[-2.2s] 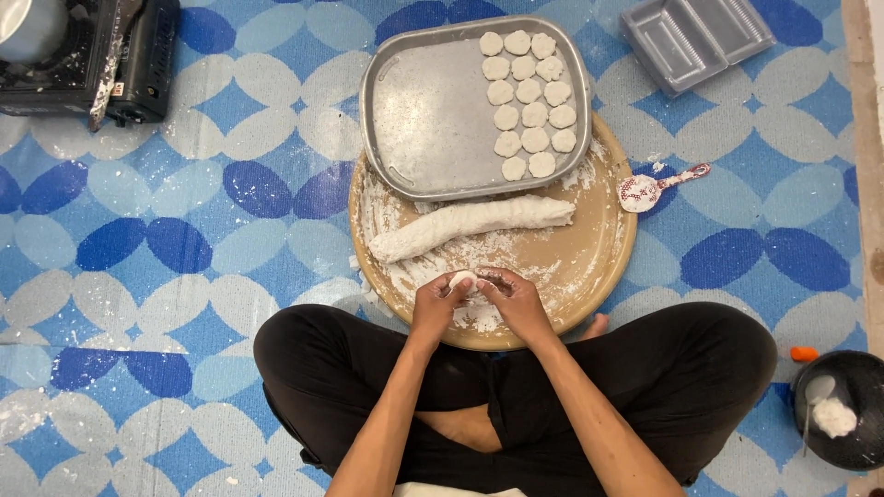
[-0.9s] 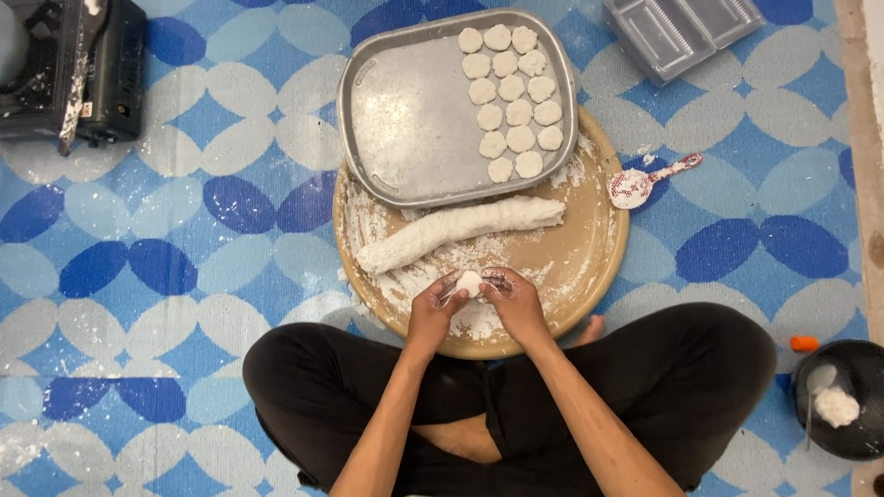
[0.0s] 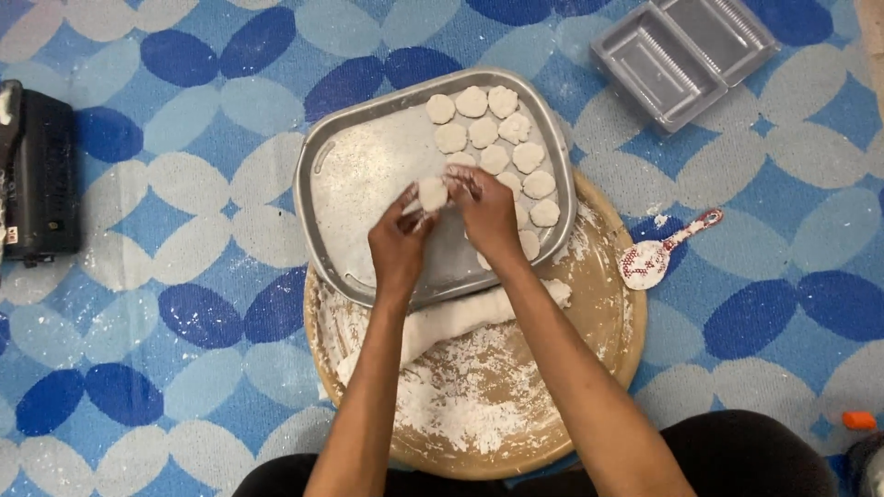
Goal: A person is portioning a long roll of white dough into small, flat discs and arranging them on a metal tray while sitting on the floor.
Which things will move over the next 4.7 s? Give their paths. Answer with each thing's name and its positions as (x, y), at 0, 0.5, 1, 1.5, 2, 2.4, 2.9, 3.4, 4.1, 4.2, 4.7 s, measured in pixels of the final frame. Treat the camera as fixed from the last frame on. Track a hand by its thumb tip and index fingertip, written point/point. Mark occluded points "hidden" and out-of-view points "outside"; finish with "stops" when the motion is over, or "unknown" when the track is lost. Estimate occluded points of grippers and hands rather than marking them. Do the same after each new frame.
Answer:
small white dough disc: (432, 193) (410, 124) (411, 118) (405, 109) (409, 129) stops
left hand: (435, 221)/(415, 189) (418, 160)/(382, 116) (420, 152)/(387, 110) (421, 151)/(395, 105) (448, 240)/(427, 207) (520, 329)/(532, 298) (525, 320)/(541, 291) (533, 317)/(540, 288) (533, 316)/(540, 288) (533, 314)/(538, 287) (531, 306)/(536, 279)
right hand: (448, 186)/(444, 171) (434, 132)/(420, 96) (444, 135)/(433, 84) (526, 209)/(532, 170) (586, 333)/(582, 304) (550, 323)/(546, 289) (548, 328)/(550, 299) (551, 316)/(555, 294) (541, 314)/(552, 297) (541, 314)/(553, 302) (548, 312)/(562, 292)

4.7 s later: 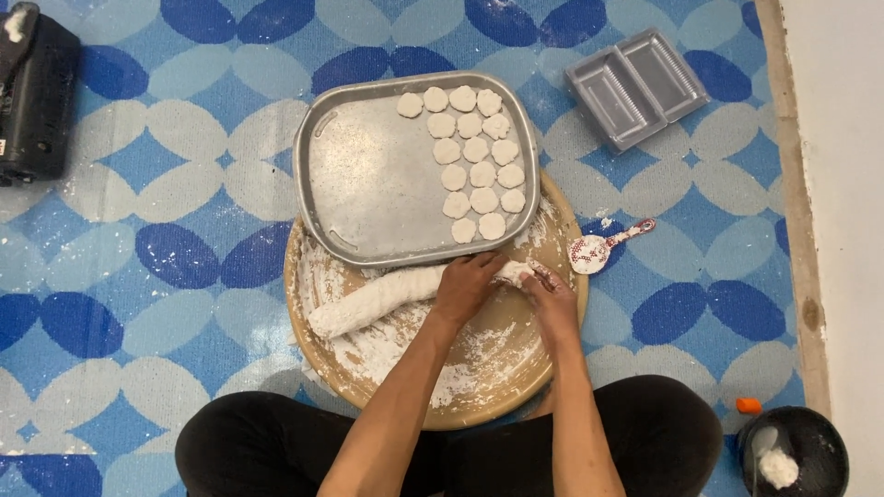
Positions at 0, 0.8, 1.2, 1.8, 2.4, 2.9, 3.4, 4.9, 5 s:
small white dough lump: (536, 275) (547, 279) (556, 274) (438, 355) (414, 335) (413, 332) (414, 331) (425, 330) (430, 330)
left hand: (501, 283)/(507, 258) (505, 280)/(511, 258) (475, 293)/(482, 264) (388, 322)/(385, 300) (422, 351)/(415, 324) (408, 351)/(409, 325) (415, 347)/(415, 322) (426, 347)/(418, 315) (432, 346)/(426, 321)
right hand: (519, 278)/(531, 265) (534, 287)/(546, 274) (544, 287)/(561, 266) (433, 367)/(429, 354) (471, 328)/(479, 312) (529, 282)/(535, 264) (531, 277)/(535, 265) (518, 288)/(542, 255) (470, 328)/(482, 283)

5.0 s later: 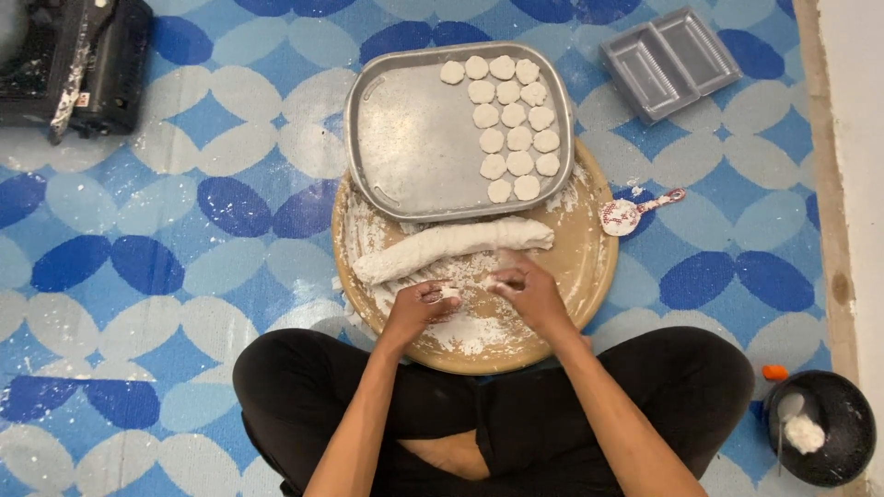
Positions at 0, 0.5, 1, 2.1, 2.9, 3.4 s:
left hand: (451, 306)/(445, 286) (457, 303)/(458, 295) (453, 299)/(454, 289) (461, 297)/(458, 297) (450, 289)/(453, 289) (456, 300)/(459, 287)
right hand: (488, 287)/(500, 247) (467, 308)/(469, 265) (464, 309)/(467, 283) (463, 317)/(456, 289) (461, 305)/(458, 283) (466, 316)/(459, 283)

